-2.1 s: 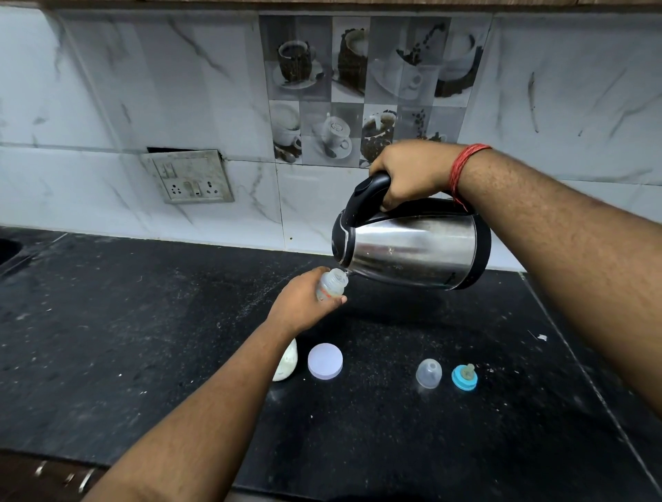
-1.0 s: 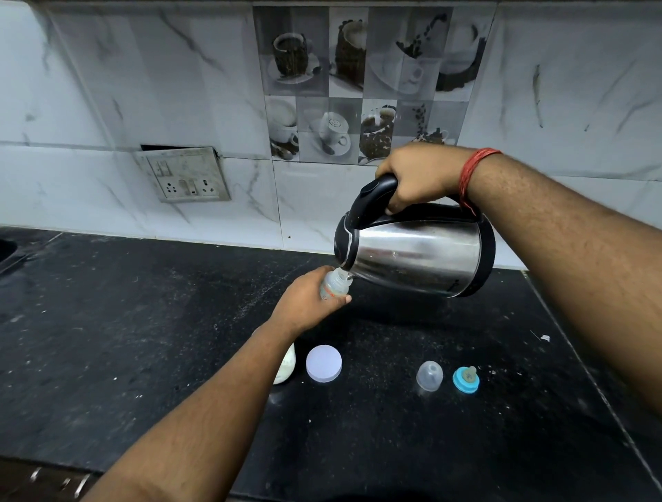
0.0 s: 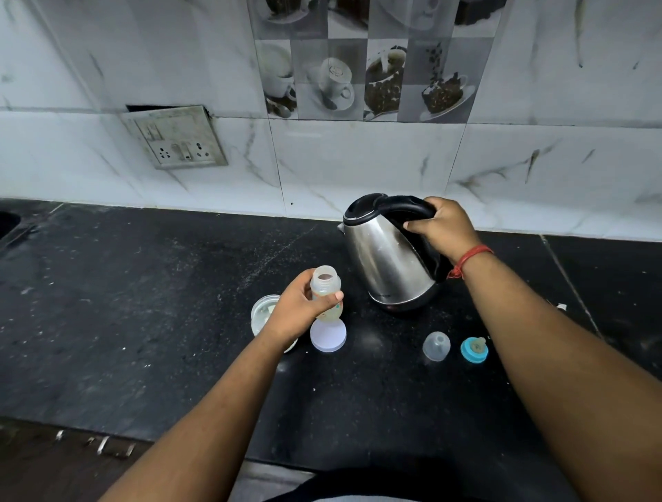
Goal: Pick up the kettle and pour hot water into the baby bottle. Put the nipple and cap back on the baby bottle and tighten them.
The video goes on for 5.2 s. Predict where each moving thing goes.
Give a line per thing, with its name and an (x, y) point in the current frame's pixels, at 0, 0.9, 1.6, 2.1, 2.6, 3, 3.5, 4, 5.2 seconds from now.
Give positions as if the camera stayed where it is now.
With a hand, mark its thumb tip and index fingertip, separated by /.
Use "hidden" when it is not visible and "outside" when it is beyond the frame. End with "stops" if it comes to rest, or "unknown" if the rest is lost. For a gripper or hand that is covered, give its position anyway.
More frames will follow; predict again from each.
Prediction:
clear baby bottle: (327, 294) (354, 292) (373, 314) (398, 338) (402, 341) (392, 336) (367, 338) (358, 355) (355, 344)
nipple with blue ring: (475, 349) (475, 349) (475, 349) (475, 349) (474, 350) (457, 310) (385, 314) (372, 337) (362, 322)
left hand: (341, 295)/(332, 276) (369, 296)/(362, 271) (389, 319)/(381, 294) (416, 348)/(409, 322) (421, 351)/(411, 324) (410, 346)/(401, 318) (386, 348)/(376, 321) (383, 364)/(373, 332) (375, 348)/(367, 316)
right hand: (406, 228)/(409, 219) (422, 242)/(429, 236) (445, 278)/(458, 264) (477, 321)/(481, 311) (470, 364)/(476, 340) (451, 325)/(456, 301) (385, 330)/(379, 301) (379, 352)/(363, 328) (368, 337)/(355, 307)

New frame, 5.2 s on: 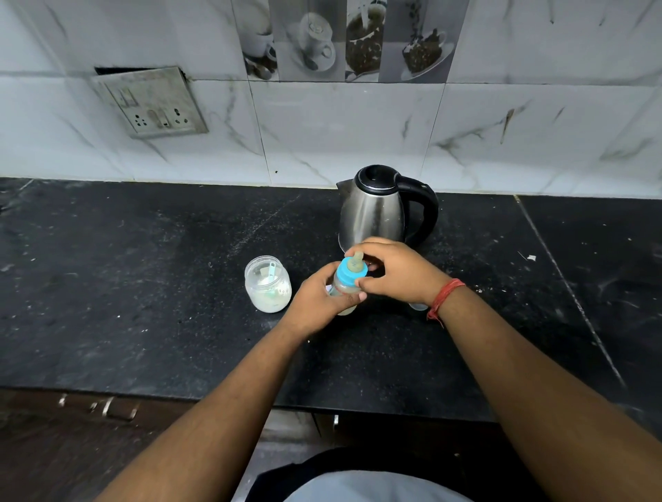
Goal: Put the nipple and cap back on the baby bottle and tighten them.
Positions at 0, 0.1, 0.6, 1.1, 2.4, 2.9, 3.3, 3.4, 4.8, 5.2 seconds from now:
clear baby bottle: (345, 293) (345, 292) (347, 288) (349, 282) (347, 270) (348, 269) (349, 267) (348, 266) (345, 264) (353, 268)
nipple with blue ring: (352, 269) (353, 268) (353, 264) (355, 258) (352, 244) (351, 243) (360, 234) (362, 232) (348, 239) (359, 239)
left hand: (364, 295)/(355, 268) (365, 294)/(356, 268) (365, 291)/(358, 264) (370, 283)/(360, 258) (363, 271)/(354, 245) (363, 265)/(355, 242) (367, 271)/(358, 245) (364, 269)/(356, 245) (360, 265)/(350, 241) (369, 266)/(365, 235)
right hand: (357, 284)/(345, 258) (360, 282)/(344, 257) (343, 276)/(367, 263) (357, 272)/(349, 252) (352, 260)/(351, 235) (349, 258)/(356, 242) (354, 249)/(360, 213) (357, 246)/(358, 219) (356, 254)/(358, 224) (338, 255)/(365, 234)

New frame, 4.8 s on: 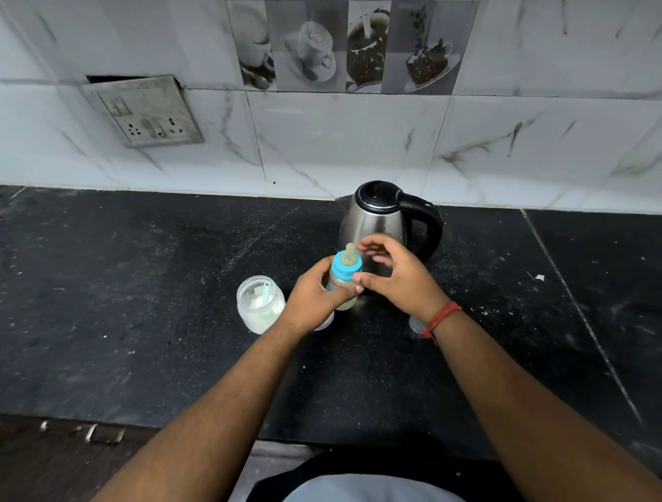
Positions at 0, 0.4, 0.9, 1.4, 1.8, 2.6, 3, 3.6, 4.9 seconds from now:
clear baby bottle: (343, 288) (351, 293) (354, 291) (357, 292) (360, 291) (355, 283) (353, 279) (352, 307) (343, 301)
nipple with blue ring: (346, 263) (358, 264) (359, 262) (363, 262) (366, 258) (364, 252) (362, 254) (358, 284) (353, 283)
clear dome bottle cap: (417, 324) (417, 324) (417, 324) (417, 324) (417, 324) (417, 324) (418, 320) (419, 317) (361, 271)
left hand: (359, 289)/(349, 262) (369, 292)/(364, 258) (374, 291)/(366, 261) (373, 293)/(366, 266) (374, 290)/(370, 262) (375, 283)/(369, 253) (372, 280)/(361, 255) (372, 305)/(357, 282) (365, 304)/(356, 278)
right hand: (354, 279)/(358, 246) (335, 280)/(364, 257) (354, 279)/(356, 250) (360, 277)/(357, 249) (355, 270)/(356, 244) (348, 263)/(353, 249) (349, 266)/(360, 250) (405, 331)/(413, 303) (364, 284)/(349, 257)

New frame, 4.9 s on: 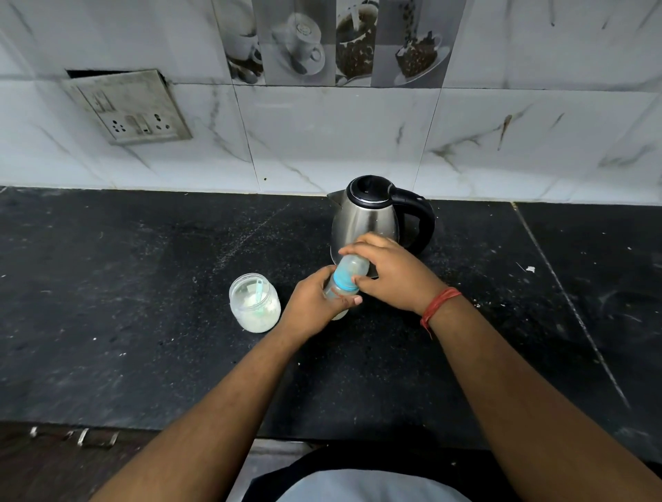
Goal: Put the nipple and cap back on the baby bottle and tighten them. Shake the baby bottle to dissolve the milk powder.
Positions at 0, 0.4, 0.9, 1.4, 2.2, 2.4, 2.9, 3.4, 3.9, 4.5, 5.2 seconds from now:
clear baby bottle: (337, 297) (337, 295) (346, 284) (359, 295) (388, 272) (416, 246) (429, 246) (403, 278) (445, 242) (438, 231) (400, 259)
nipple with blue ring: (346, 278) (345, 276) (348, 260) (362, 263) (403, 240) (450, 222) (466, 224) (421, 244) (490, 230) (486, 216) (429, 227)
clear dome bottle cap: (354, 266) (352, 261) (353, 247) (364, 248) (412, 224) (466, 211) (484, 215) (431, 230) (515, 225) (510, 211) (446, 213)
left hand: (359, 299)/(349, 273) (361, 293)/(351, 272) (367, 280)/(353, 261) (374, 278)/(371, 277) (345, 240)/(342, 232) (335, 239)/(320, 212) (340, 247)/(322, 203) (343, 246)/(320, 201) (343, 246)/(319, 199) (336, 236)/(309, 191) (332, 236)/(307, 190)
right hand: (358, 279)/(342, 252) (356, 272)/(340, 246) (347, 262)/(343, 221) (360, 299)/(371, 226) (379, 269)/(413, 205) (413, 241)/(465, 195) (432, 229)/(488, 201) (394, 260)/(438, 210) (447, 229)/(511, 208) (444, 215)/(512, 197) (407, 239)/(462, 193)

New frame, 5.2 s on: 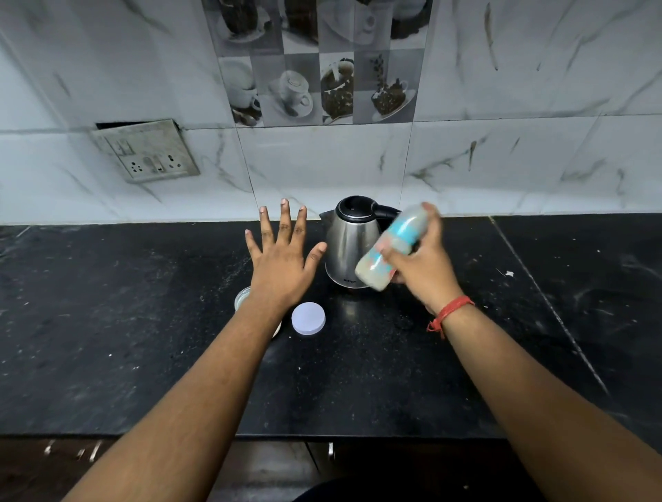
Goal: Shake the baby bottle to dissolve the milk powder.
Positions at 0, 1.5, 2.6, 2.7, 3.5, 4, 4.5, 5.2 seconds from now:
clear baby bottle: (382, 260) (380, 242) (384, 228) (362, 256) (379, 226) (370, 234) (365, 247) (384, 219)
nipple with blue ring: (403, 231) (403, 212) (411, 205) (379, 225) (410, 206) (394, 208) (378, 219) (415, 199)
clear dome bottle cap: (415, 217) (415, 198) (425, 195) (388, 210) (426, 196) (407, 194) (385, 203) (430, 189)
left hand: (322, 243)/(301, 207) (320, 226)/(302, 193) (317, 227)/(298, 194) stops
right hand: (385, 242)/(428, 202) (380, 226)/(417, 182) (385, 212)/(429, 183) (360, 239)/(394, 194) (380, 214)/(427, 184) (372, 216)/(412, 180) (360, 232)/(389, 186) (388, 203)/(432, 178)

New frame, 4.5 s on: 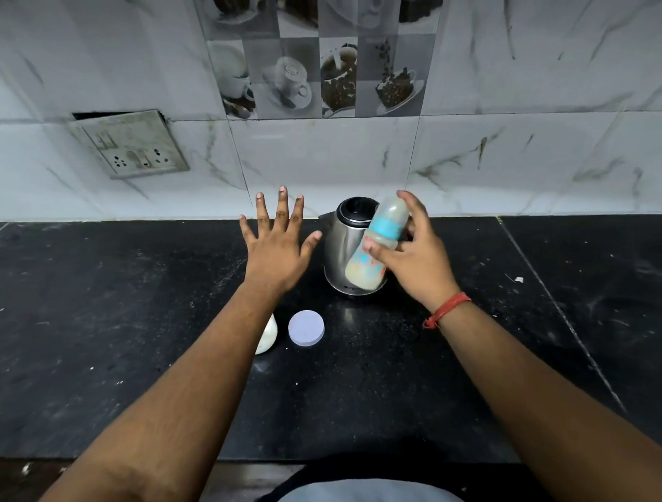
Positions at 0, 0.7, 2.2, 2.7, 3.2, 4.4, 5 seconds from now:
clear baby bottle: (370, 260) (392, 227) (394, 224) (378, 232) (372, 249) (365, 267) (360, 269)
nipple with blue ring: (385, 228) (427, 206) (428, 204) (401, 202) (391, 218) (377, 234) (369, 237)
clear dome bottle cap: (393, 210) (444, 195) (447, 195) (414, 185) (402, 201) (384, 216) (375, 218)
right hand: (365, 243)/(399, 190) (397, 210)/(446, 182) (399, 208)/(443, 178) (382, 212)/(419, 169) (375, 229)/(405, 184) (363, 248)/(387, 198) (357, 252)/(378, 200)

